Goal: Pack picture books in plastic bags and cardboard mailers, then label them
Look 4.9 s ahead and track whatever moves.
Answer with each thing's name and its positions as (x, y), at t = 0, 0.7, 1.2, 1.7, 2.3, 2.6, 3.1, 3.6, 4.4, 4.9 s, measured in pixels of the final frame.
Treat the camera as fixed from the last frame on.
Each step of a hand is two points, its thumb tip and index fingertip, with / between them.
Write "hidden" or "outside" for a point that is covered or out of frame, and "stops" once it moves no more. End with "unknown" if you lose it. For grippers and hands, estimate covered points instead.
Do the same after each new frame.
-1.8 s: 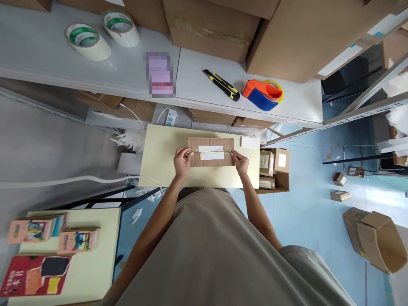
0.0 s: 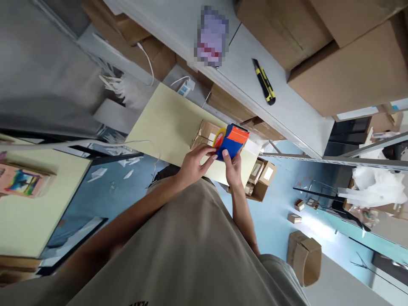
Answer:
brown cardboard mailer box: (208, 136) (208, 136) (208, 136) (208, 138) (213, 141) (214, 142) (214, 143) (222, 144) (226, 145) (229, 146)
orange and blue tape dispenser: (231, 142) (194, 156) (200, 157) (219, 152) (221, 137) (220, 138) (224, 144) (267, 160) (264, 161) (253, 160)
left hand: (217, 155)/(218, 154) (184, 133)/(182, 136) (188, 139)/(185, 144) (190, 126)/(186, 134) (197, 133)/(197, 135) (198, 135)/(195, 135) (206, 135)/(201, 136) (205, 132)/(201, 134) (200, 131)/(198, 131) (200, 132)/(198, 132)
right hand: (223, 147)/(222, 143) (182, 163)/(195, 157) (188, 158)/(203, 162) (205, 150)/(226, 158) (207, 138)/(224, 145) (208, 139)/(222, 145) (213, 145)/(229, 151) (257, 159)/(269, 165) (260, 164)/(264, 166) (248, 162)/(253, 160)

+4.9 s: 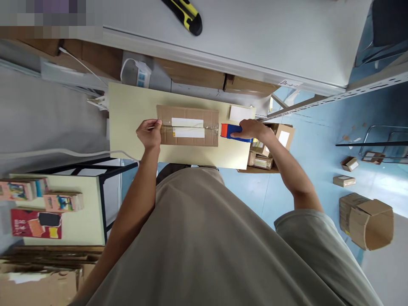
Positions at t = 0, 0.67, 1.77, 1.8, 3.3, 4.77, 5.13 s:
brown cardboard mailer box: (188, 127) (187, 132) (187, 132) (187, 132) (182, 126) (187, 128) (186, 115)
orange and blue tape dispenser: (237, 133) (241, 130) (244, 8) (242, 23) stops
right hand: (229, 138)/(240, 132) (233, 135)/(242, 132) (238, 47)/(250, 16) (235, 63)/(247, 35) (216, 128)/(227, 125) unknown

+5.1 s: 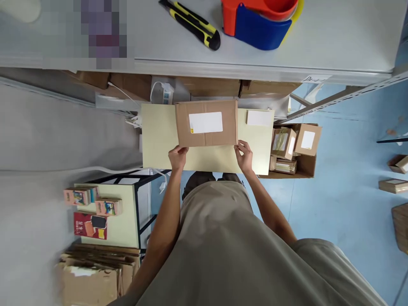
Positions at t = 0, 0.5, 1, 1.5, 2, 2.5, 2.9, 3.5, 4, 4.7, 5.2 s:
white shipping label: (259, 118) (259, 118) (259, 118) (259, 115) (260, 115) (268, 111) (283, 113) (278, 117) (294, 133) (241, 153) (159, 160)
left hand: (187, 147)/(189, 146) (216, 133)/(216, 122) (246, 123)/(248, 122) (247, 122)/(247, 118) (248, 121)/(246, 118) (261, 120)/(263, 120) (266, 131)/(270, 119) (265, 134)/(269, 119) (269, 134)/(272, 129) (229, 168)/(226, 169) (168, 169)/(170, 171)
right hand: (236, 145)/(232, 142) (265, 129)/(265, 128) (266, 122)/(265, 122) (265, 122)/(264, 121) (264, 121)/(264, 121) (262, 110)/(261, 114) (289, 114)/(284, 115) (284, 120)/(280, 124) (301, 137)/(293, 144) (262, 139)/(260, 148) (203, 144)/(212, 150)

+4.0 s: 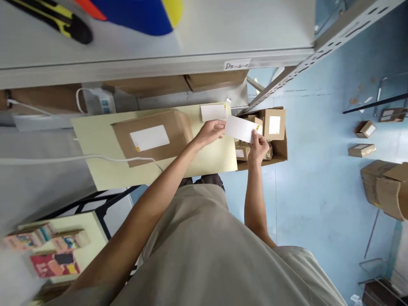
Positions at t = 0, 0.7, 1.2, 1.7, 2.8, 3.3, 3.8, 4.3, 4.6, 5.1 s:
white shipping label: (241, 129) (154, 176) (52, 206) outside outside outside (88, 186) (134, 175) (134, 167) (143, 143)
left hand: (223, 131)/(227, 125) (155, 193)/(157, 193) (66, 217)/(77, 215) (9, 230)/(24, 226) outside (25, 214)/(55, 197) (100, 182)/(108, 176) (121, 176)/(129, 176) (128, 166)/(134, 167) (135, 144)/(138, 145)
right hand: (254, 130)/(250, 137) (194, 148)/(202, 156) (125, 168)/(146, 169) outside/(28, 222) outside/(22, 229) (43, 216)/(64, 214) (131, 180)/(144, 176) (162, 165)/(173, 167) (160, 158)/(172, 160) (170, 138)/(172, 142)

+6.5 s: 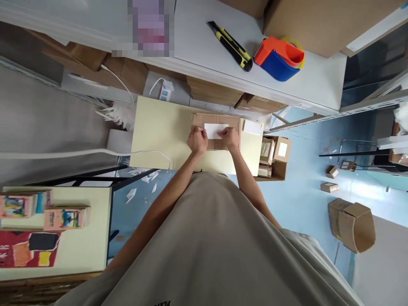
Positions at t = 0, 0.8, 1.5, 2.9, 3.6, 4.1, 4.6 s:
brown cardboard mailer box: (216, 132) (216, 132) (216, 132) (209, 145) (285, 177) (295, 177) (284, 177)
white shipping label: (216, 131) (211, 130) (214, 130) (211, 146) (290, 179) (300, 186) hidden
left hand: (204, 130)/(205, 131) (204, 130)/(206, 131) (204, 136)/(205, 134) (199, 157)/(194, 157) (284, 191)/(274, 186) (293, 187)/(282, 178) (287, 190)/(276, 180)

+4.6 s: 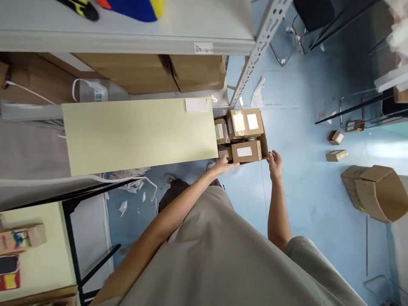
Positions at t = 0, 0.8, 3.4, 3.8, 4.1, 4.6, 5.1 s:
brown cardboard mailer box: (246, 152) (234, 160) stops
red book: (10, 272) (10, 272) (99, 246) (123, 200) (107, 176) (10, 136) outside
left hand: (242, 165)/(234, 158) outside/(18, 204) (104, 253)/(112, 249) (109, 215)/(122, 204) (63, 219)/(95, 193) outside/(19, 151) outside
right hand: (269, 152)/(270, 150) (37, 192)/(66, 184) (104, 236)/(109, 229) (137, 205)/(150, 195) (139, 195)/(149, 178) (36, 159)/(73, 138) outside

